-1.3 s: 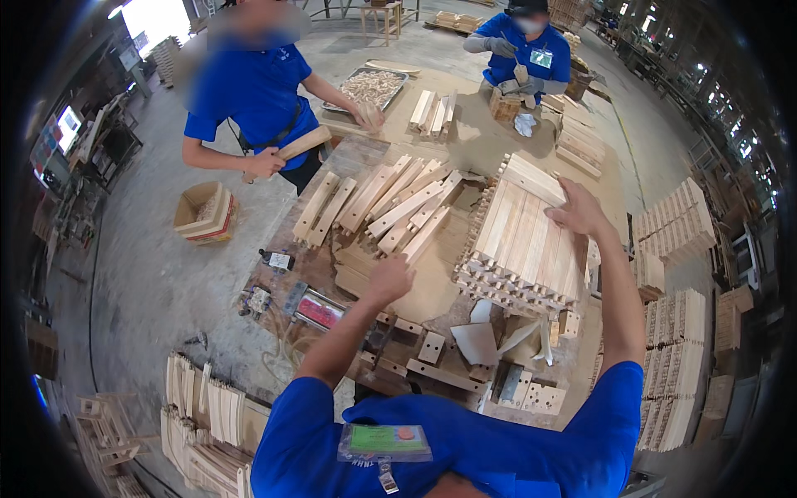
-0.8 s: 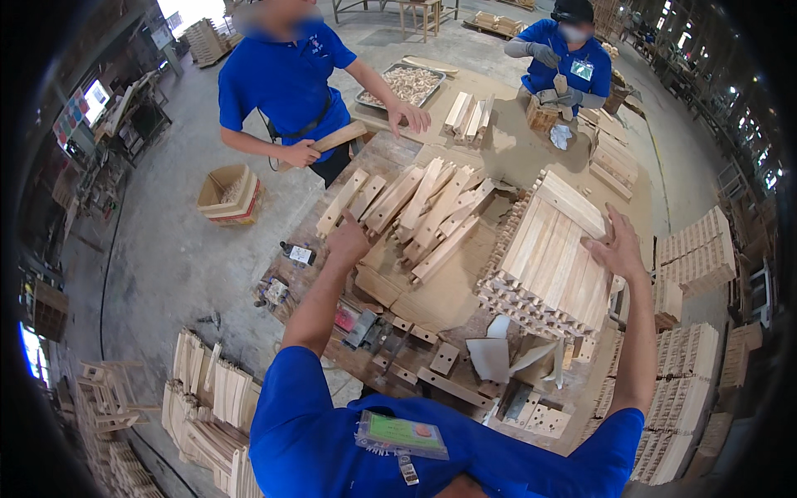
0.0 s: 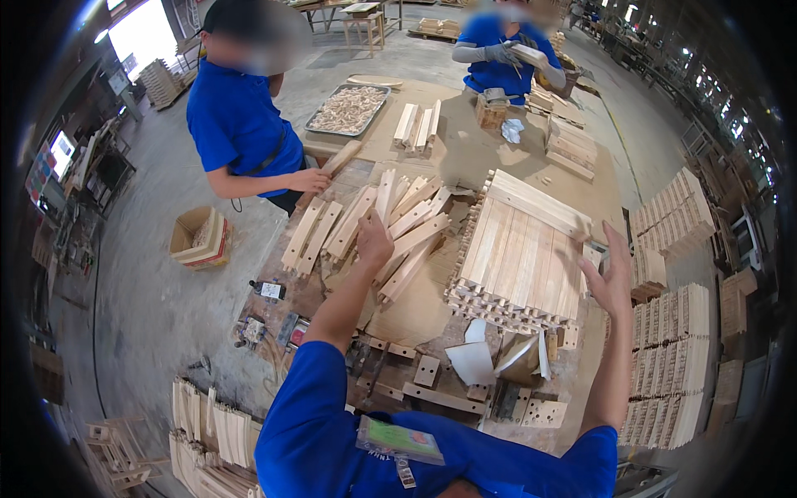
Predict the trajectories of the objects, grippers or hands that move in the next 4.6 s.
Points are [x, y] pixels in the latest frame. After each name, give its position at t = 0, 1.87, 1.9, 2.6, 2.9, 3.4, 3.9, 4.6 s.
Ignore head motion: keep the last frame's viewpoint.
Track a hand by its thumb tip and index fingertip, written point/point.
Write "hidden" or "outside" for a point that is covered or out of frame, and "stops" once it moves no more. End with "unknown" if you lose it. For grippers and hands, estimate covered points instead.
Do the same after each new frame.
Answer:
bunch of doweled wooden slats: [385, 209] [424, 339] [426, 344] [424, 375] [435, 380] stops
left hand: [391, 233]/[374, 209] [433, 393]/[424, 371] [426, 394]/[419, 374] [248, 350]/[238, 349] [242, 335]/[240, 341] [245, 329]/[241, 337] [238, 327]/[236, 332] [235, 327]/[242, 336]
right hand: [582, 262]/[605, 223] [433, 369]/[442, 343] [439, 373]/[447, 347] [439, 391]/[444, 369] [451, 397]/[455, 373] stops

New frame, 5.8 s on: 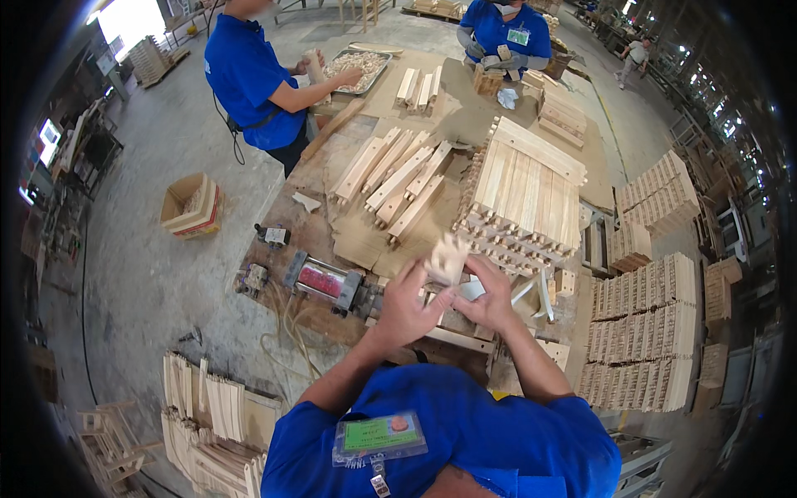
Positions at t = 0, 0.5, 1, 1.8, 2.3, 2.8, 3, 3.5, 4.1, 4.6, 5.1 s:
bunch of doweled wooden slats: [446, 265] [416, 262] [416, 260] [526, 153] [537, 165] stops
bunch of doweled wooden slats: hidden hidden hidden hidden [413, 201] [427, 178] [426, 178] [406, 233] [398, 255] [398, 265] [400, 290]
left hand: [448, 285]/[441, 256] [410, 226]/[418, 234] [409, 222]/[417, 221] [396, 241]/[395, 236] [414, 224]/[401, 212] [427, 196]/[419, 180] [422, 197]/[412, 181] [396, 267]/[407, 265] [403, 296]/[402, 278] [411, 296]/[407, 279] [410, 288]/[408, 279]
right hand: [445, 291]/[455, 256] [419, 234]/[411, 249] [420, 234]/[412, 249] [540, 176]/[546, 158] [535, 206]/[533, 183] [511, 303]/[510, 285] [480, 320]/[477, 303] [425, 267]/[411, 264] [407, 269]/[405, 263] [417, 283]/[411, 272] [424, 303]/[418, 285]

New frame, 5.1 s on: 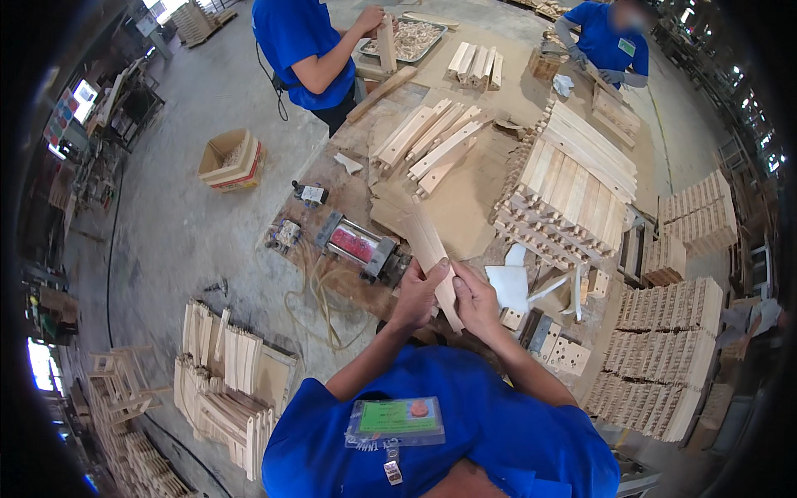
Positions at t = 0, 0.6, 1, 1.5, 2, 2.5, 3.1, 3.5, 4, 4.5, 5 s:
bunch of doweled wooden slats: [433, 264] [439, 266] [458, 268] [463, 297] [468, 301] [472, 303] [471, 303] [473, 303] [471, 295] [473, 248] [433, 253]
left hand: [443, 263]/[443, 254] [448, 266]/[447, 256] [475, 289]/[471, 279] [340, 262]/[342, 254] [269, 237]/[263, 241] [277, 234]/[270, 245] [268, 233]/[271, 243] [274, 230]/[269, 240] [266, 242]/[263, 245] [434, 251]/[437, 239] [432, 219]/[462, 238]
right hand: [455, 280]/[453, 261] [461, 293]/[463, 268] [479, 301]/[484, 267] [481, 318]/[484, 293] [486, 318]/[490, 301] [485, 322]/[490, 304] [484, 322]/[489, 301] [485, 321]/[491, 303] [489, 314]/[492, 293] [473, 280]/[480, 248] [461, 248]/[472, 248]

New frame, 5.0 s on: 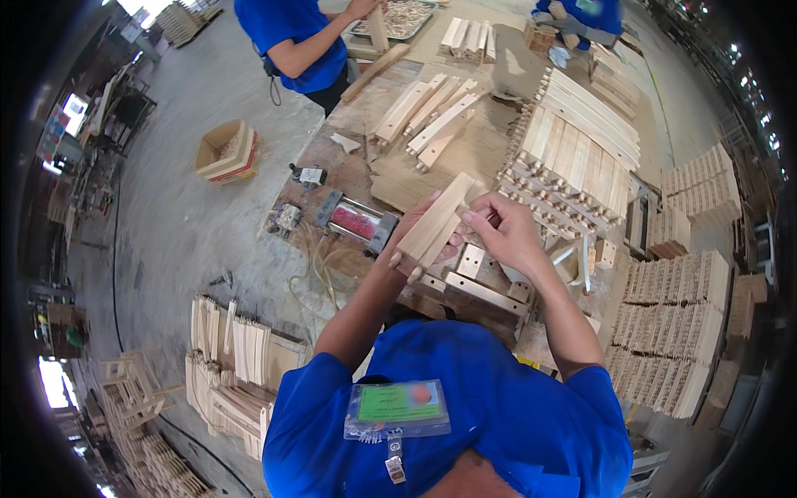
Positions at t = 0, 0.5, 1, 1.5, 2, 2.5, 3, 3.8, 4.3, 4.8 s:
bunch of doweled wooden slats: [438, 225] [431, 223] [413, 257] [557, 148] [579, 137] [578, 138] [578, 145] [581, 142] [585, 142] [588, 143]
left hand: [435, 190]/[468, 208] [432, 190]/[459, 205] [431, 215]/[450, 222] [444, 181]/[473, 203] [456, 160]/[476, 174] [517, 50]/[518, 55] [539, 50]/[548, 70] [526, 49]/[543, 69] [536, 63]/[541, 70] [536, 65]/[547, 73]
right hand: [467, 218]/[479, 218] [465, 230]/[452, 196] [466, 251]/[439, 218] [583, 185]/[591, 163] [595, 164]/[602, 145] [629, 163]/[653, 162] [648, 145]/[636, 140] [651, 148]/[634, 138] stops

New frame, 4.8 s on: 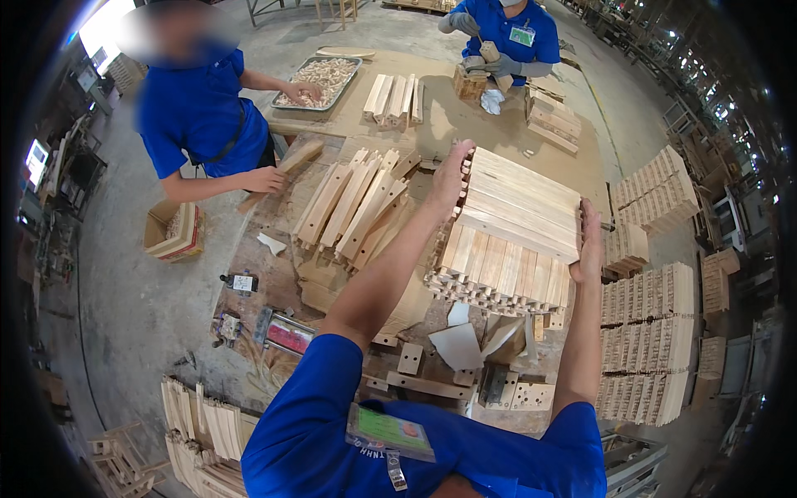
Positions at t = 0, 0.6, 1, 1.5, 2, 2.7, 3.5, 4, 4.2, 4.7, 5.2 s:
bunch of doweled wooden slats: hidden hidden [371, 217] [386, 304] [377, 328] [386, 345] [417, 351] [416, 364] [413, 363] [422, 370] [425, 372]
left hand: [455, 141]/[470, 141] [407, 187]/[388, 164] [379, 228]/[357, 206] [387, 316]/[387, 303] [377, 345]/[366, 322] [390, 361]/[387, 333] [425, 367]/[422, 350] [341, 368]/[346, 358] [301, 357]/[305, 347] [210, 345]/[206, 346] [216, 326]/[213, 335]
right hand: [599, 211]/[579, 198] [612, 248]/[601, 237] [558, 350]/[557, 342] [392, 338]/[397, 315] [396, 357]/[407, 331] [406, 373]/[411, 347] [439, 380]/[439, 348] [438, 381]/[435, 356] [429, 380]/[430, 354] [436, 383]/[437, 357] [435, 384]/[437, 358]

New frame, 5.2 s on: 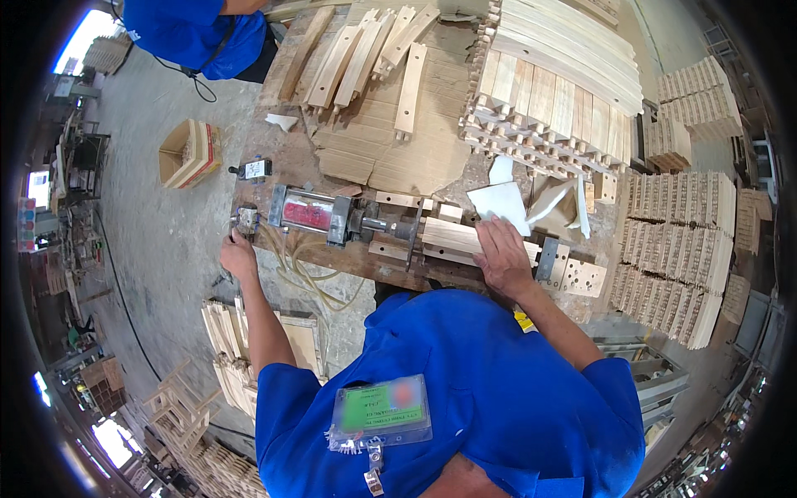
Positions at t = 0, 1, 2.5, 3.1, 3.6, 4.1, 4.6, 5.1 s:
bunch of doweled wooden slats: [466, 242] [467, 239] [498, 194] [552, 169] [527, 178] [562, 189] [591, 141] [580, 94]
left hand: [233, 223]/[232, 235] [231, 224]/[235, 232] [395, 222]/[386, 197] [378, 214]/[376, 194] [396, 219]/[389, 196] [488, 229]/[483, 177] [526, 140]/[544, 96] [521, 84]/[525, 35]
right hand: [478, 255]/[480, 224] [471, 258]/[477, 225] [481, 223]/[480, 186] [537, 192]/[543, 154] [497, 202]/[510, 165] [546, 213]/[536, 165] [619, 182]/[607, 157] [633, 174]/[648, 159]

